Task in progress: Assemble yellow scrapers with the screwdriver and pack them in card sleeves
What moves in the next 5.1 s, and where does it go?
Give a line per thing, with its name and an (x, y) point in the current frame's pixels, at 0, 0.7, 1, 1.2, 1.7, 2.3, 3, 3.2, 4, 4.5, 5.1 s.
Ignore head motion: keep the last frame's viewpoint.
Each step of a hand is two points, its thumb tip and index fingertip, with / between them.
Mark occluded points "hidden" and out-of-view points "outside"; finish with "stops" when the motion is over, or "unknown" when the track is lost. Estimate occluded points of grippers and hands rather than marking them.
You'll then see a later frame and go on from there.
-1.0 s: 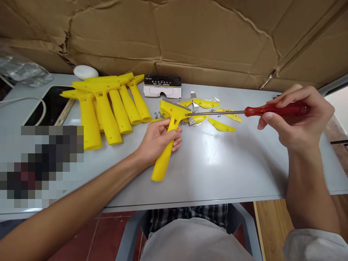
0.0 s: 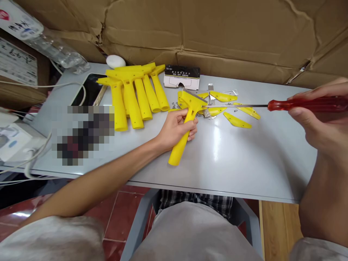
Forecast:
yellow scraper: (186, 125) (187, 127) (187, 127) (187, 129) (189, 130) (192, 147) (204, 154) (206, 154) (216, 152) stops
red-handled screwdriver: (275, 107) (275, 106) (272, 109) (269, 110) (283, 106) (284, 122) (269, 125) (268, 124) (266, 125) (269, 126) (269, 126)
left hand: (201, 127)/(193, 123) (201, 127)/(196, 126) (202, 126)/(195, 124) (203, 126)/(195, 124) (208, 128)/(198, 125) (206, 132)/(209, 123) (208, 149)/(207, 144) (212, 144)/(209, 145) (198, 139)/(197, 128) (178, 140)/(180, 125) (180, 143)/(184, 128)

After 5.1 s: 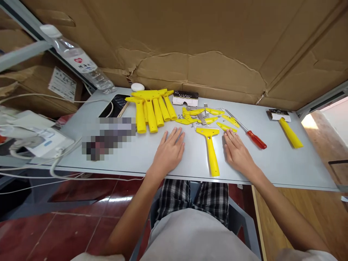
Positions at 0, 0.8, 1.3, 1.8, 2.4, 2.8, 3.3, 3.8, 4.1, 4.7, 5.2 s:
left hand: (183, 144)/(186, 134) (184, 144)/(185, 134) (184, 144)/(186, 134) (187, 140)/(188, 133) (199, 133)/(202, 132) (199, 133)/(201, 134) (198, 132)/(198, 135) (194, 129)/(194, 130) (185, 145)/(185, 137) (185, 149)/(186, 140) (201, 145)/(195, 135)
right hand: (226, 146)/(221, 132) (197, 117)/(195, 119) (200, 115)/(199, 116) (216, 130)/(214, 131) (214, 132)/(211, 134) (221, 130)/(213, 132) (220, 132)/(213, 135) (226, 126)/(218, 128) (233, 137)/(224, 134) (226, 154)/(224, 139) (226, 154)/(222, 142)

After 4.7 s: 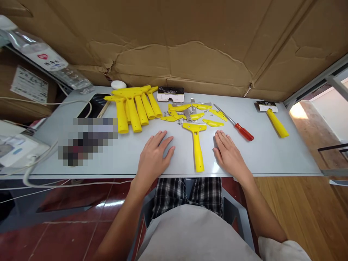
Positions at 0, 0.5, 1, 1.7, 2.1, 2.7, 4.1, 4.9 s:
yellow scraper: (196, 144) (196, 144) (194, 143) (187, 137) (186, 135) (184, 136) (187, 140) (187, 142)
left hand: (172, 146)/(173, 138) (187, 141)/(182, 132) (198, 140)/(199, 130) (189, 140)/(195, 127) (196, 128)/(198, 118) (192, 126)/(196, 119) (196, 129)/(199, 123) (196, 130)/(200, 123)
right hand: (215, 149)/(212, 133) (214, 148)/(211, 137) (213, 150)/(211, 140) (222, 131)/(215, 130) (216, 116)/(211, 119) (215, 113)/(211, 114) (200, 121)/(200, 122) (200, 122)/(200, 122)

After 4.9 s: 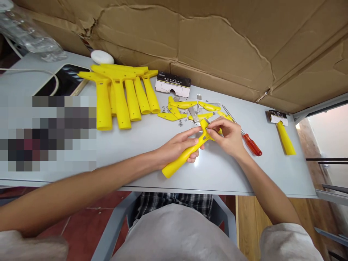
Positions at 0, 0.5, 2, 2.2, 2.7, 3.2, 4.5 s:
yellow scraper: (189, 151) (191, 151) (185, 139) stops
red-handled screwdriver: (243, 134) (243, 134) (284, 103) (284, 99) (260, 113) (253, 116) (246, 118)
left hand: (202, 139)/(205, 129) (201, 139)/(206, 127) (195, 130)/(191, 119) (194, 130)/(191, 119) (194, 129)/(190, 119) (193, 130)/(189, 119) (191, 130)/(187, 117)
right hand: (208, 129)/(208, 129) (208, 129)/(208, 127) (291, 108)/(309, 104) (291, 107)/(305, 104) (272, 113)/(287, 107) (266, 114)/(279, 107) (258, 117)/(271, 107)

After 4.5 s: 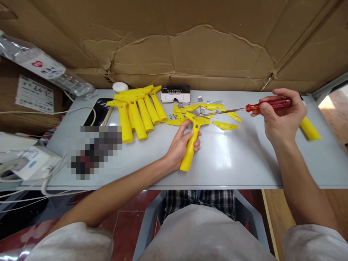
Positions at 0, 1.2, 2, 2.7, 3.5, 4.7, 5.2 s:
red-handled screwdriver: (246, 108) (246, 110) (234, 91) (232, 92) (236, 90) (244, 98) (245, 96)
left hand: (196, 130)/(191, 120) (198, 130)/(191, 120) (196, 128)/(190, 123) (204, 134)/(188, 125) (198, 141)/(186, 123) stops
right hand: (258, 104)/(272, 92) (256, 106)/(269, 94) (246, 100)/(250, 72) (243, 96)/(246, 72) (246, 100)/(253, 82) (251, 98)/(248, 88) (255, 96)/(251, 91)

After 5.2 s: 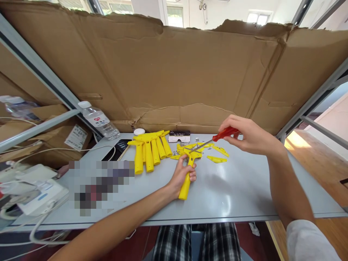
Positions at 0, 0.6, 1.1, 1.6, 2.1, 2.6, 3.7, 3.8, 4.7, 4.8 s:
right hand: (223, 138)/(222, 136) (220, 141)/(217, 131) (220, 142)/(217, 135) (221, 143)/(218, 128) (218, 142)/(219, 135) (222, 131)/(226, 133) (218, 131)/(226, 133) stops

